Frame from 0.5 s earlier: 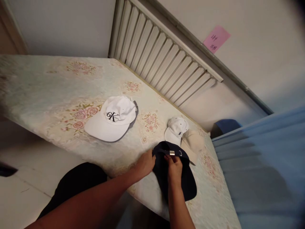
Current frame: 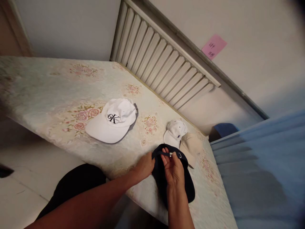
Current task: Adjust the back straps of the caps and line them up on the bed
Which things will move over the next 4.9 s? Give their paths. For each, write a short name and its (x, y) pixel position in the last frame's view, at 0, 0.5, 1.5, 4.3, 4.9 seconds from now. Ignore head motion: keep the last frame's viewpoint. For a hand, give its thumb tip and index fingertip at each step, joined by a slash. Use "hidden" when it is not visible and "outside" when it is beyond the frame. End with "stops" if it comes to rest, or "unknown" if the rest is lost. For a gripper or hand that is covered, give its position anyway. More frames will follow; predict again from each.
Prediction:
navy baseball cap: (172, 169) (167, 156) (169, 164) (164, 150) (175, 157)
left hand: (154, 158)/(154, 156) (157, 164)/(154, 157) (154, 147)/(156, 145) unknown
right hand: (173, 151)/(171, 151) (181, 137)/(180, 135) (178, 180)/(179, 176) (172, 163)/(167, 160) (183, 167)/(184, 161)

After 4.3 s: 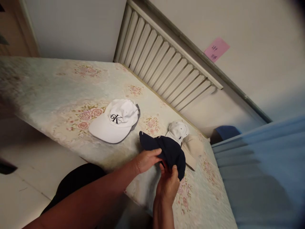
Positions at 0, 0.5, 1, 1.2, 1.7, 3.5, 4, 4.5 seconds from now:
navy baseball cap: (166, 151) (177, 158) (176, 161) (176, 161) (166, 170) (161, 161) (162, 162) (163, 156)
right hand: (174, 165)/(168, 161) (185, 169)/(186, 163) (189, 172)/(189, 163) (189, 172)/(187, 164) (182, 176)/(178, 170) (155, 173)/(151, 176) (148, 181)/(157, 173) (166, 175)/(160, 169)

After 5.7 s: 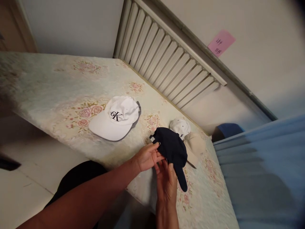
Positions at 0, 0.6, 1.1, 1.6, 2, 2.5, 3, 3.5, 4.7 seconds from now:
navy baseball cap: (172, 151) (171, 148) (172, 151) (170, 148) (167, 144) (168, 143) (168, 143) (170, 145) (170, 147)
left hand: (159, 143)/(163, 143) (158, 143)/(160, 143) (161, 146)/(161, 143) (158, 141)/(158, 143) (157, 139)/(159, 140) (157, 140)/(158, 141) (157, 140)/(159, 139) (156, 139)/(159, 138) (159, 143)/(158, 143)
right hand: (172, 163)/(167, 158) (174, 155)/(172, 152) (165, 149)/(164, 145) (166, 148)/(162, 146) (175, 149)/(176, 149) (179, 153)/(178, 149) (180, 156)/(182, 150) (181, 156)/(182, 150) (166, 148)/(169, 143)

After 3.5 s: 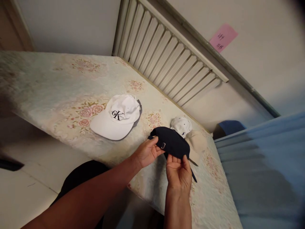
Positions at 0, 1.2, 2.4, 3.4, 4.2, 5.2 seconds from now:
navy baseball cap: (173, 143) (173, 145) (172, 144) (172, 144) (202, 175) (220, 203)
left hand: (158, 137)/(161, 136) (161, 142)/(161, 142) (160, 140)/(159, 140) (161, 140)/(162, 141) (180, 154)/(190, 151) (211, 176)/(212, 167)
right hand: (184, 154)/(185, 148) (169, 146)/(171, 142) (167, 143)/(169, 139) (165, 144)/(166, 143) (219, 183)/(220, 178) (244, 210)/(246, 205)

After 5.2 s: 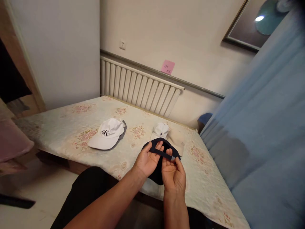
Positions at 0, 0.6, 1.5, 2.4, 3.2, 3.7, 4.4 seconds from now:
navy baseball cap: (161, 157) (160, 157) (158, 154) (158, 151) (158, 154) (158, 153) (154, 174)
left hand: (152, 144)/(156, 141) (148, 143)/(153, 139) (152, 147)/(155, 143) (149, 148)/(152, 144) (155, 154)/(159, 154) (133, 144)/(152, 141) (144, 150)/(155, 152)
right hand: (175, 157)/(174, 154) (178, 157)/(178, 153) (173, 155)/(170, 152) (170, 155)/(169, 149) (164, 157)/(162, 155) (175, 158)/(172, 151) (175, 161)/(170, 157)

